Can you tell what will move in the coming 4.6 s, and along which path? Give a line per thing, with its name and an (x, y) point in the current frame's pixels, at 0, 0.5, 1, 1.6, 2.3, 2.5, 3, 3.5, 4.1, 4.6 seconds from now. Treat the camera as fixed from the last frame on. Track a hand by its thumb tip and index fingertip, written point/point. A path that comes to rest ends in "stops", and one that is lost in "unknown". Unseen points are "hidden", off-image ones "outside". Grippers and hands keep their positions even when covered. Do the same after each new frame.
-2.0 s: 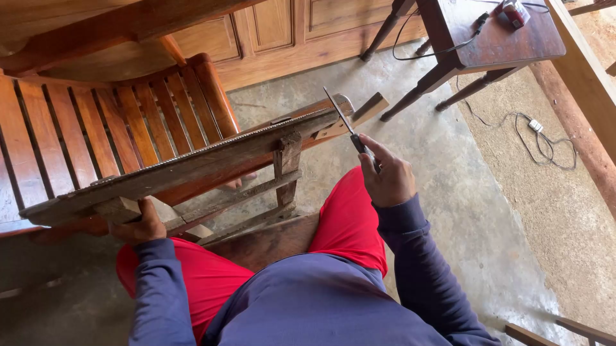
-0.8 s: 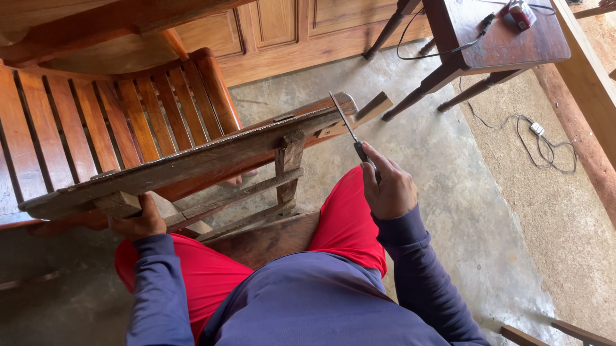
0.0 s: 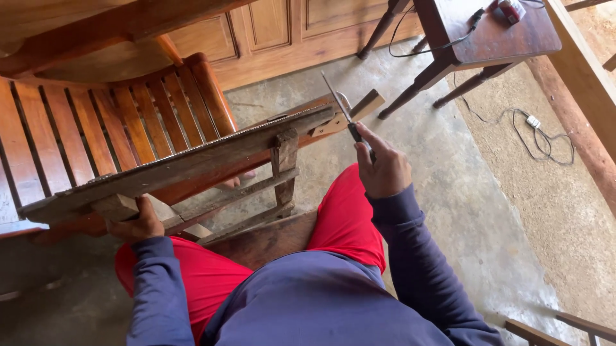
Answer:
metal file with black handle: (347, 117) (344, 129) (343, 109) (340, 119) (345, 126) (346, 131) (342, 123) (339, 115) stops
right hand: (358, 145)/(361, 123) (354, 155)/(354, 133) (353, 129)/(354, 111) (350, 143)/(347, 122) (354, 150)/(354, 129) (355, 157)/(354, 135) (349, 147)/(349, 127) (345, 141)/(346, 119) (347, 143)/(349, 122) (348, 139)/(349, 116)

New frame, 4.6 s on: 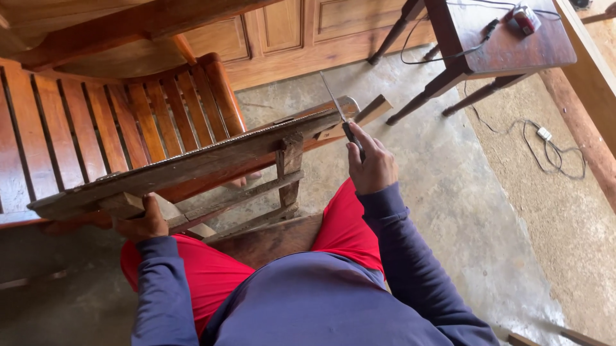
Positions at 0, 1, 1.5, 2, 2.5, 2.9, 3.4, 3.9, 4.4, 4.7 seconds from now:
metal file with black handle: (343, 117) (335, 115) (344, 129) (349, 132) (349, 131) (349, 132) (354, 140) (348, 132) stops
left hand: (147, 192)/(125, 189) (150, 194)/(125, 191) (120, 202)/(115, 190) (147, 192)/(124, 186) (148, 193)/(126, 188) (144, 197)/(132, 191) (147, 193)/(126, 191) stops
right hand: (350, 144)/(352, 122) (343, 137)/(344, 117) (351, 156)/(354, 132) (358, 160)/(361, 137) (358, 158)/(360, 136) (358, 158)/(360, 137) (365, 165)/(365, 145) stops

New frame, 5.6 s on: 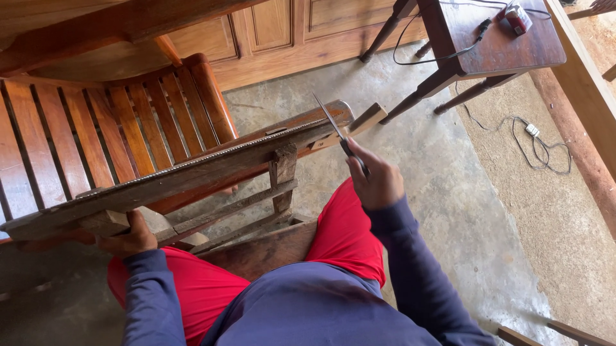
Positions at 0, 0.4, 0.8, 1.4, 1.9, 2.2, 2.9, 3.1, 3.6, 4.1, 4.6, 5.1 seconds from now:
metal file with black handle: (341, 136) (341, 127) (344, 135) (344, 136) (342, 140) (342, 139) (343, 140) (343, 140) (347, 136) (343, 141) (345, 144) (349, 154)
right hand: (351, 161)/(351, 139) (352, 151)/(352, 132) (367, 151)/(354, 142) (368, 153)/(354, 148) (352, 171)/(356, 148) (354, 171)/(351, 152) (353, 171)/(357, 149) (355, 170)/(359, 149) (356, 167)/(360, 146) (351, 169)/(356, 146) (355, 175)/(360, 151) (362, 187)/(363, 162)

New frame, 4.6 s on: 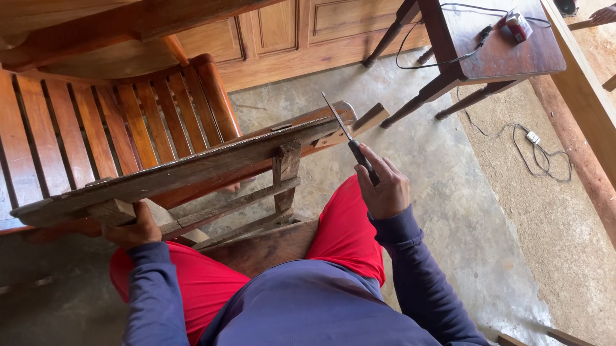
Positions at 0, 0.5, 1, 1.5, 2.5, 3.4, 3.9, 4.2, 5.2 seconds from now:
metal file with black handle: (349, 137) (353, 147) (343, 126) (342, 130) (343, 130) (341, 120) (341, 125) (346, 134) (338, 116)
right hand: (359, 168)/(363, 144) (365, 179)/(367, 155) (354, 150)/(357, 130) (350, 157)/(354, 136) (352, 159)/(356, 137) (353, 147)/(357, 127) (351, 153)/(354, 131) (357, 166)/(360, 143) (352, 141)/(354, 123)

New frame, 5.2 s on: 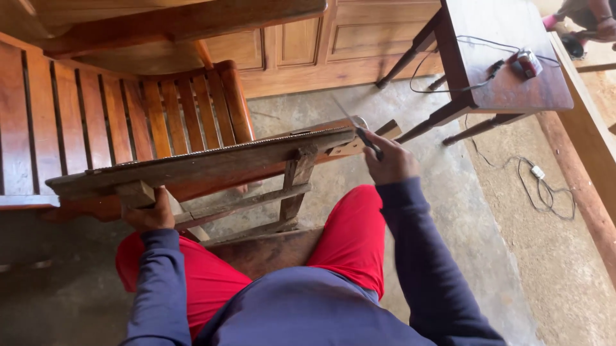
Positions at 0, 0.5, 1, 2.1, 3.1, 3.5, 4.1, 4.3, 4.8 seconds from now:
metal file with black handle: (355, 125) (359, 132) (367, 149) (357, 130) (363, 128) (357, 129) (358, 133) (364, 139) (364, 138)
right hand: (367, 150)/(369, 132) (370, 157)/(372, 138) (377, 177)/(377, 156) (367, 155)/(368, 138) (374, 152)/(375, 134) (367, 153)/(368, 135) (369, 159)/(369, 140) (374, 167)/(375, 147) (372, 168)/(371, 149)

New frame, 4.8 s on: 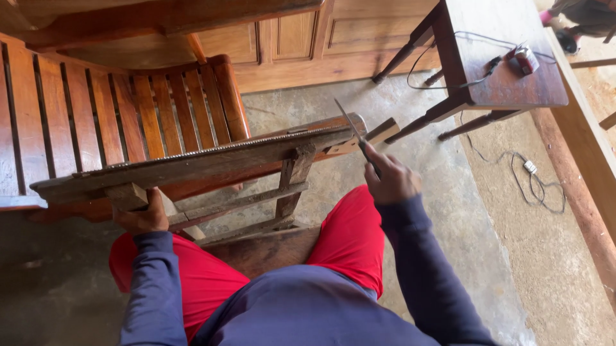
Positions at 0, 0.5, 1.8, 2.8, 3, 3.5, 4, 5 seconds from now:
metal file with black handle: (359, 136) (356, 129) (356, 134) (350, 125) (355, 125) (361, 138) (361, 142) (367, 153)
right hand: (367, 167)/(367, 147) (367, 154)/(370, 136) (365, 161)/(366, 141) (359, 153)/(358, 132) (364, 151)/(366, 132) (370, 165)/(372, 146) (371, 171)/(372, 151) (376, 182)/(378, 161)

